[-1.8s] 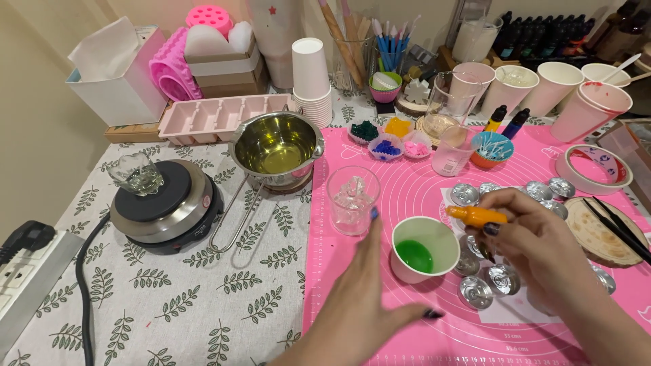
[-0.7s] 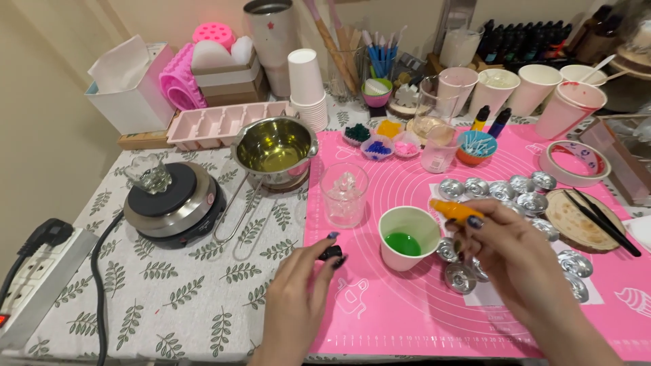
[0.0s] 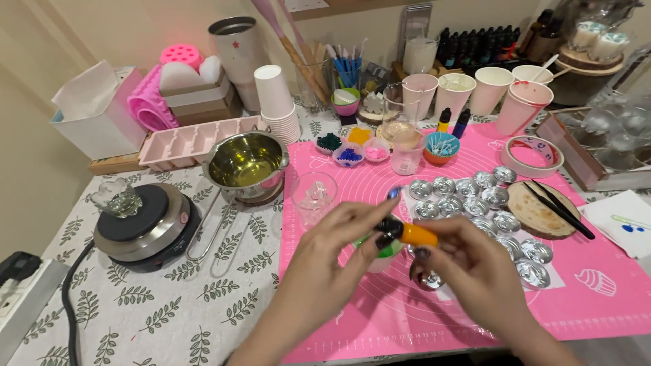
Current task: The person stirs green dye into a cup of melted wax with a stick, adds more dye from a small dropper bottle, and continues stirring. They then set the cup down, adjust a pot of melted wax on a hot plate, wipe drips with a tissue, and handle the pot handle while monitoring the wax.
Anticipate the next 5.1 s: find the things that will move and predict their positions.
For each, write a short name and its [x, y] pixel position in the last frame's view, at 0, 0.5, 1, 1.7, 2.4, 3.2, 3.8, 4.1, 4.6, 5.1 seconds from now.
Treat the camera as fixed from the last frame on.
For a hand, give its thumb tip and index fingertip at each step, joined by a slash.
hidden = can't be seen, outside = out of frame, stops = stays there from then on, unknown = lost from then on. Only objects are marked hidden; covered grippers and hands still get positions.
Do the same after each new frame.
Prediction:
orange dye dropper bottle: [417, 236] [415, 218] [429, 209] [451, 172] [470, 140] stops
small black bottle cap: [390, 226] [388, 206] [410, 195] [493, 118] [476, 126] stops
paper cup of green wax: [374, 254] [374, 254] [374, 254] [374, 254] [360, 235] [362, 240] [362, 241] [370, 244] [383, 253] [380, 252]
clear glass stirring rod: [632, 222] [632, 222] [632, 222] [632, 222] outside outside outside outside [406, 252] [398, 249]
left hand: [376, 239]/[390, 199] [379, 212]/[359, 148] [400, 196]/[382, 146] [380, 255]/[347, 183] [378, 276]/[336, 205] [378, 266]/[360, 227] [374, 269]/[359, 223] [381, 273]/[364, 217] [396, 283]/[377, 225] [399, 279]/[376, 224]
right hand: [431, 253]/[426, 226] [427, 235]/[421, 213] [437, 227]/[435, 204] [479, 133]/[489, 126] [580, 228]/[579, 219] outside outside unknown

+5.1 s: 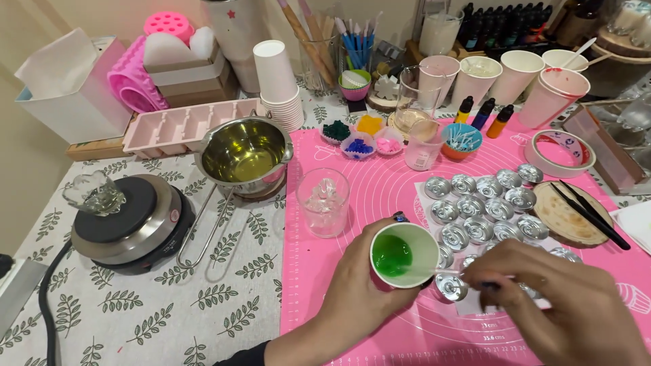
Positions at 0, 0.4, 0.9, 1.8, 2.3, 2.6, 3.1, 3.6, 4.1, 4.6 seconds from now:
clear glass stirring rod: [453, 272] [470, 267] [462, 264] [464, 252] [460, 260] [458, 264] [459, 248] [459, 249] [451, 244] [451, 247]
right hand: [492, 277]/[475, 274] [498, 272]/[483, 271] [494, 265]/[478, 264] [496, 267]/[483, 266] [495, 265]/[487, 266] [500, 279]/[484, 272] [495, 269]/[485, 266] [487, 261]/[476, 259] [474, 247]/[466, 253] [477, 249]/[469, 257]

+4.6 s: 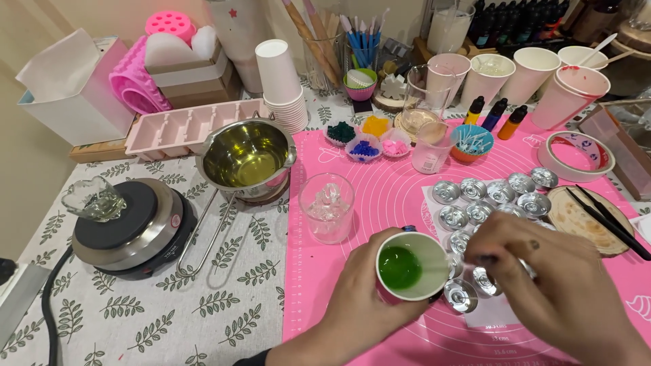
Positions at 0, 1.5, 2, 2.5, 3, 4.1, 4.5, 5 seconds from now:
paper cup of green wax: [412, 266] [419, 269] [414, 261] [412, 261] [398, 249] [397, 237] [404, 244] [410, 249]
clear glass stirring rod: [458, 260] [461, 262] [459, 253] [456, 252] [442, 253] [446, 239] [453, 248] [456, 253]
left hand: [427, 300]/[404, 232] [431, 303]/[409, 235] [426, 297]/[404, 230] [426, 296]/[400, 229] [422, 283]/[390, 219] [425, 268]/[391, 214] [423, 272]/[396, 215] [423, 278]/[399, 219]
right hand: [485, 255]/[477, 263] [495, 275]/[488, 271] [490, 265]/[480, 262] [489, 260]/[480, 260] [479, 241]/[465, 243] [477, 213]/[464, 227] [483, 243]/[468, 247] [485, 244]/[473, 249]

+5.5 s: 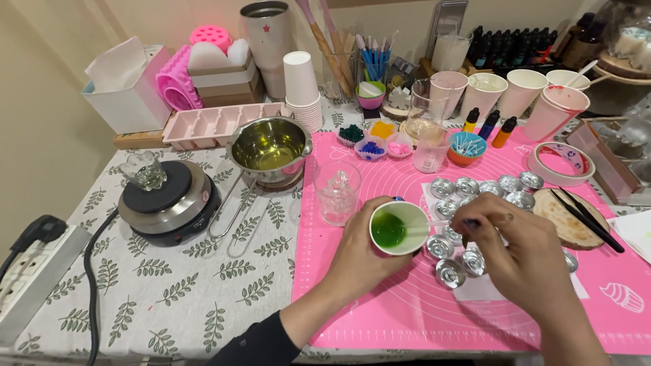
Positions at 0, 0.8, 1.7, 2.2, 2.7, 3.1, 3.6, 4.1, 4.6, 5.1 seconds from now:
paper cup of green wax: [399, 229] [394, 226] [357, 138] [319, 84] [326, 74] [331, 80] [328, 81] [330, 84] [330, 85] [337, 97]
clear glass stirring rod: [444, 224] [438, 222] [405, 116] [351, 25] [360, 21] [378, 36] [373, 37] [364, 31] [367, 19] [367, 36]
left hand: [412, 258]/[392, 203] [409, 255]/[388, 199] [382, 157]/[346, 114] [339, 118]/[309, 52] [345, 111]/[316, 40] [349, 115]/[325, 41] [352, 118]/[324, 42] [350, 122]/[323, 44] [348, 124]/[321, 45] [355, 136]/[331, 59]
right hand: [470, 217]/[462, 222] [473, 211]/[461, 222] [442, 118]/[425, 122] [390, 7]/[377, 23] [405, 7]/[388, 15] [422, 32]/[401, 39] [406, 35]/[393, 44] [399, 30]/[384, 33] [394, 26]/[384, 25] [398, 32]/[386, 27]

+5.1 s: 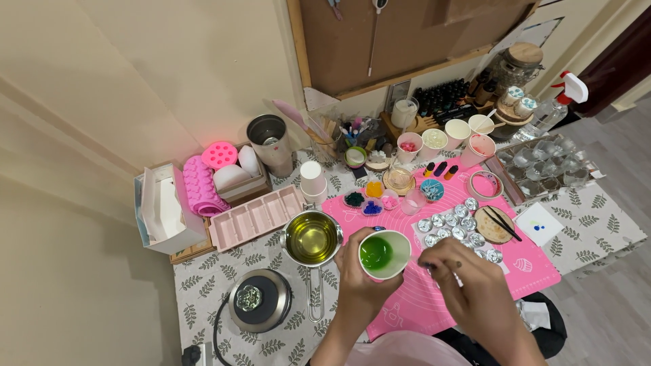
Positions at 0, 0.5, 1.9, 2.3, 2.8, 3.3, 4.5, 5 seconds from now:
paper cup of green wax: [384, 254] [386, 256] [388, 257] [390, 257] [389, 256] [389, 255] [397, 265] [398, 267]
clear glass stirring rod: [416, 264] [411, 267] [418, 265] [419, 268] [417, 264] [421, 263] [441, 267] [450, 268]
left hand: [400, 274]/[374, 233] [402, 276]/[376, 233] [404, 277]/[377, 234] [404, 277]/[380, 234] [405, 275]/[382, 234] [404, 274]/[381, 232] [410, 288]/[387, 239] [407, 286]/[387, 241]
right hand: [430, 266]/[424, 262] [427, 268]/[423, 266] [431, 269]/[428, 265] [434, 270]/[428, 266] [435, 267]/[430, 264] [436, 265]/[430, 260] [529, 283]/[505, 282] [549, 286]/[519, 281]

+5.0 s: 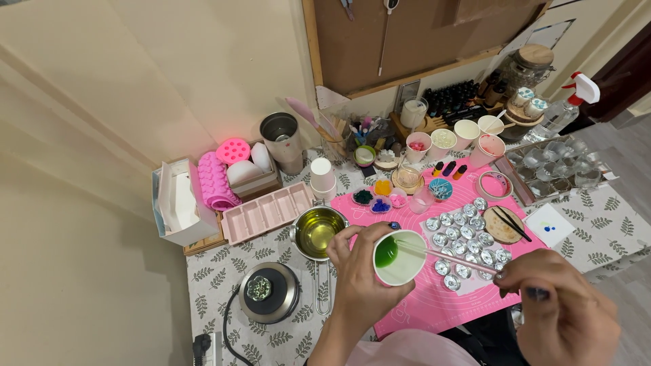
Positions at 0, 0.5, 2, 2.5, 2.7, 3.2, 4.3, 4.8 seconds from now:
paper cup of green wax: [400, 258] [400, 259] [386, 254] [388, 255] [391, 257] [387, 253] [380, 250] [381, 249]
clear glass stirring rod: [450, 258] [449, 263] [418, 263] [421, 266] [412, 270] [436, 258] [429, 257] [424, 266]
left hand: [409, 278]/[389, 233] [411, 277]/[392, 232] [400, 275]/[376, 231] [402, 276]/[380, 232] [405, 277]/[383, 233] [401, 273]/[376, 230] [394, 271]/[368, 227] [396, 270]/[371, 229]
right hand: [545, 274]/[518, 271] [537, 281]/[512, 277] [452, 282]/[438, 274] [450, 276]/[438, 271] [449, 278]/[437, 276] [515, 277]/[493, 276] [492, 271]/[480, 273] [464, 280]/[458, 278]

